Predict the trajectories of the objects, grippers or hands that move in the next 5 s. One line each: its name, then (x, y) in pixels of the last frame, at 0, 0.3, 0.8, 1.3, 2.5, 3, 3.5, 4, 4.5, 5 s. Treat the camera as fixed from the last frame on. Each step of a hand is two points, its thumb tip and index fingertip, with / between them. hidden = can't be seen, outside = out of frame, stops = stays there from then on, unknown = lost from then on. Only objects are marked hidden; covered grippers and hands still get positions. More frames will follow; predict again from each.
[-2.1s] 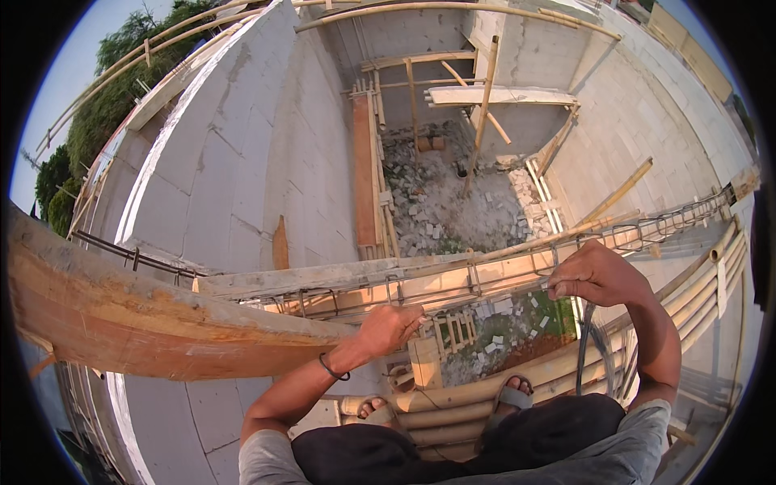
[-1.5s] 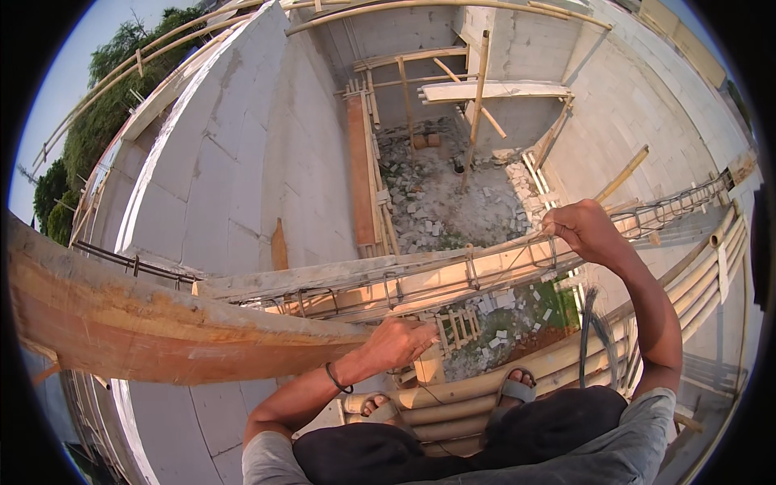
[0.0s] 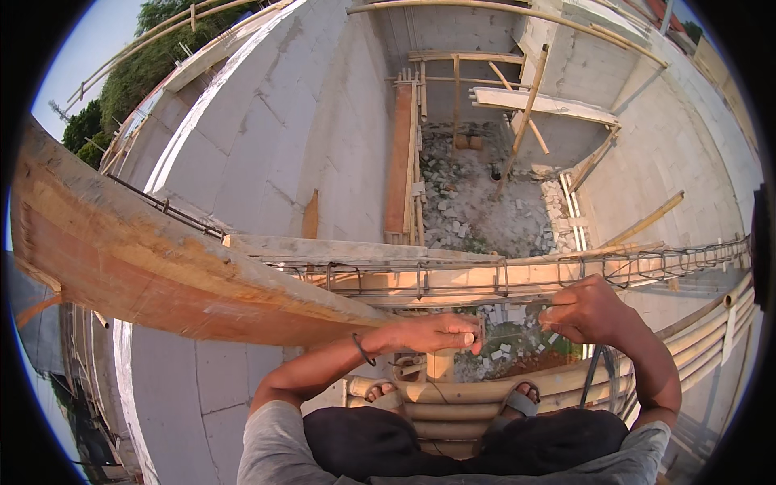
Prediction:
dark twisted wire piece: (509, 319) (510, 323) (518, 332) (522, 324) (518, 304) (514, 321) (541, 306) (540, 310) (543, 293) (545, 299)
left hand: (475, 342)/(473, 353) (472, 355)/(471, 354) (484, 369)/(479, 360) (483, 360)/(481, 352) (479, 326)/(473, 327) (476, 334)/(473, 338) (489, 318)/(484, 337) (492, 335)/(487, 343) (501, 328)/(492, 321) (503, 338)/(495, 332)
right hand: (550, 331)/(548, 322) (552, 330)/(553, 323) (555, 308)/(553, 301) (554, 308)/(557, 304) (565, 309)/(569, 297) (553, 319)/(556, 310) (593, 291)/(597, 284) (587, 292)/(593, 287) (583, 264)/(584, 265) (576, 276)/(574, 277)

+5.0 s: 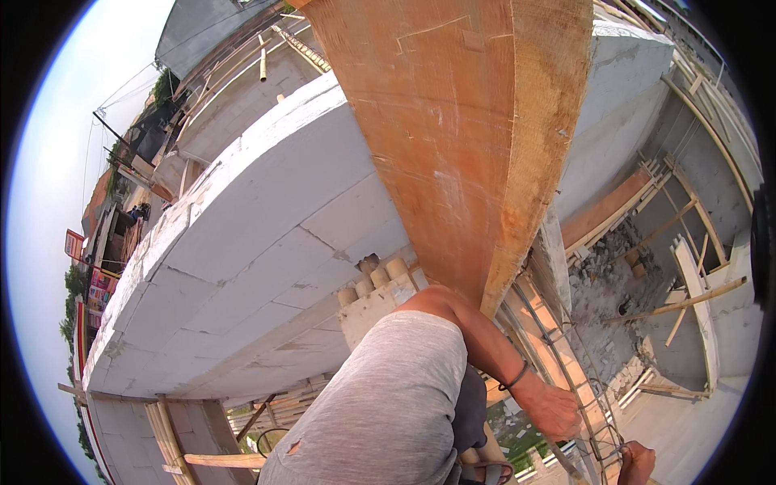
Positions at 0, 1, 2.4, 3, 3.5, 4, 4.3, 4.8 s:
dark twisted wire piece: (600, 441) (592, 433) (577, 402) (591, 385) (593, 297) (621, 300) (609, 324) (578, 381)
left hand: (556, 433)/(559, 423) (543, 431)/(536, 418) (563, 326)/(561, 318) (600, 349)/(603, 352) (580, 295)/(588, 292) (619, 290)/(622, 290) (614, 322)/(604, 327) (584, 375)/(574, 375)
right hand: (624, 451)/(620, 450) (625, 456)/(628, 449) (566, 480)/(563, 480) (590, 412)/(579, 416) (623, 408)/(617, 411) (577, 469)/(584, 461) outside (560, 484)/(558, 484)

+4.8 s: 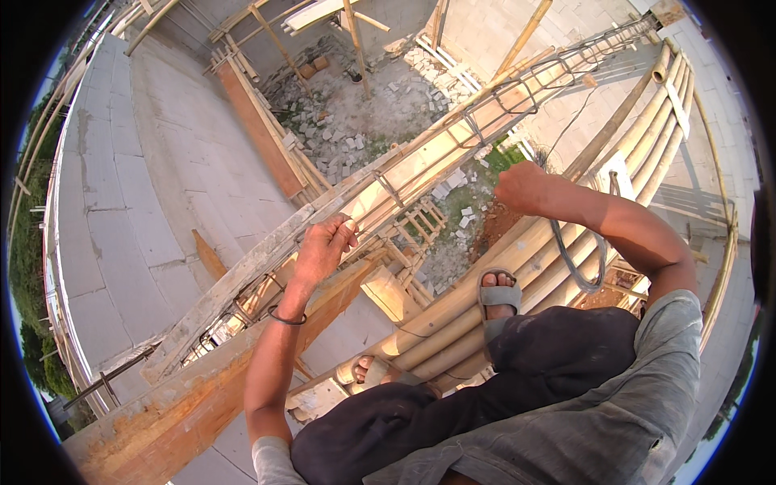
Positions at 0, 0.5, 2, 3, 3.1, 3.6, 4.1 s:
dark twisted wire piece: (361, 226) (406, 222) (395, 219) (456, 178) (467, 187) (479, 192) (474, 199)
left hand: (351, 223)/(355, 231) (382, 237)/(386, 245) (363, 246)/(366, 251) (457, 184)/(462, 207) (478, 206)/(477, 228) (494, 218)/(491, 239) (493, 227)/(490, 247)
right hand: (515, 201)/(516, 200) (461, 208)/(460, 207) (456, 195)/(453, 192) (587, 255)/(588, 248) (588, 279)/(590, 271) (578, 282)/(581, 278) (587, 283)/(587, 280)

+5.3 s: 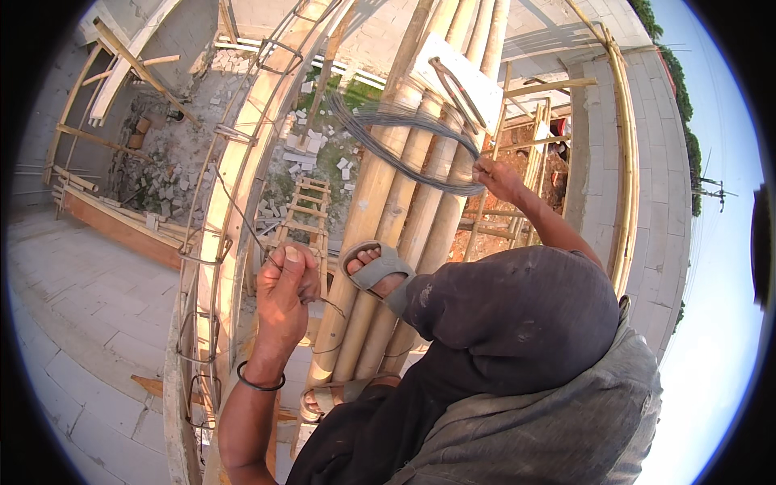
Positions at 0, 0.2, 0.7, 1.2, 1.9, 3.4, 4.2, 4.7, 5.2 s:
dark twisted wire piece: (255, 233) (272, 207) (395, 139) (425, 158) (407, 156) (403, 165) hidden hidden hidden
left hand: (293, 248)/(309, 267) (306, 202)/(314, 224) (391, 156)/(392, 171) (422, 173)/(424, 162) (410, 180)/(414, 172) (406, 191)/(416, 176) (404, 193)/(415, 176) (417, 190)/(427, 170) (424, 223)/(435, 212)
right hand: (475, 176)/(477, 172) (473, 183)/(475, 179) (475, 176)/(477, 173) (479, 165)/(481, 168) (507, 162)/(505, 169) (489, 177)/(497, 175) (505, 169)/(509, 172) (515, 148)/(512, 150) (518, 146)/(517, 146)

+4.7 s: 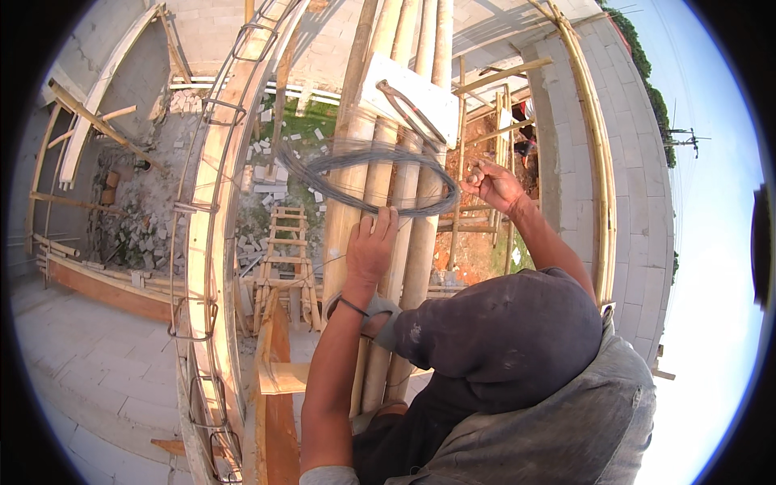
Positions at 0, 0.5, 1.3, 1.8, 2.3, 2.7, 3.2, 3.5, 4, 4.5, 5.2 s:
coil of grey tie wire: (378, 182) (379, 180) (386, 186) (387, 186) (388, 184) (388, 185) (392, 199) (414, 220) stops
dark twisted wire piece: hidden hidden hidden hidden hidden hidden (304, 193) (93, 301) hidden (73, 276) (57, 267)
long thin strand of tie wire: (463, 182) (473, 189) (496, 208) (546, 195) (530, 130) (586, 45) (395, 30) (86, 215) (71, 309) (92, 280) (110, 295)
left hand: (386, 230)/(392, 209) (399, 262)/(409, 249) (361, 207)/(358, 187) (360, 207)/(358, 189) (362, 206)/(360, 188) (360, 205)/(360, 189) (320, 189)/(320, 183) (83, 277)/(129, 265) unknown
right hand: (479, 163)/(476, 166) (482, 159)/(481, 160) (532, 178)/(538, 186) (621, 168)/(623, 178) (585, 74)/(595, 91) unknown

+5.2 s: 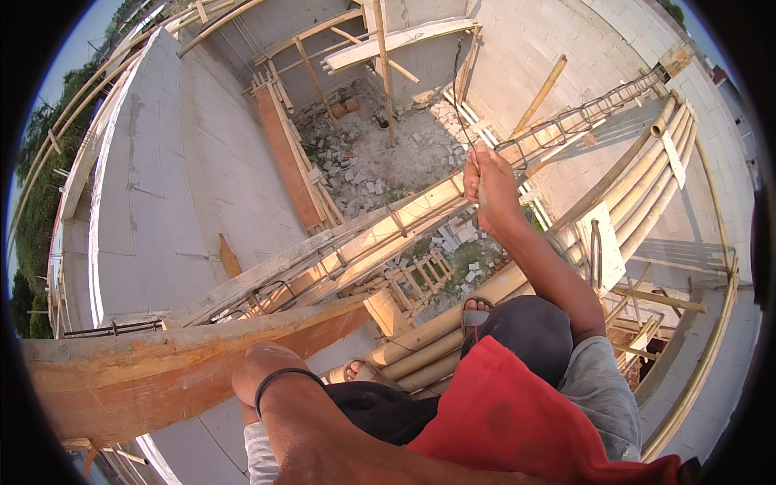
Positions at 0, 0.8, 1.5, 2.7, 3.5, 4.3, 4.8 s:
dark twisted wire piece: (462, 115) (465, 115) (476, 84) (332, 158) (242, 175) (324, 242) (313, 236)
long thin strand of tie wire: (468, 153) (461, 160) (407, 109) (344, 230) (331, 260) (348, 237) (358, 268)
right hand: (476, 144)/(470, 163) (473, 146)/(465, 165) (493, 117)/(479, 135) (358, 165)/(363, 170) (382, 248)/(388, 263) (345, 225)/(346, 222) (349, 227)/(350, 230)

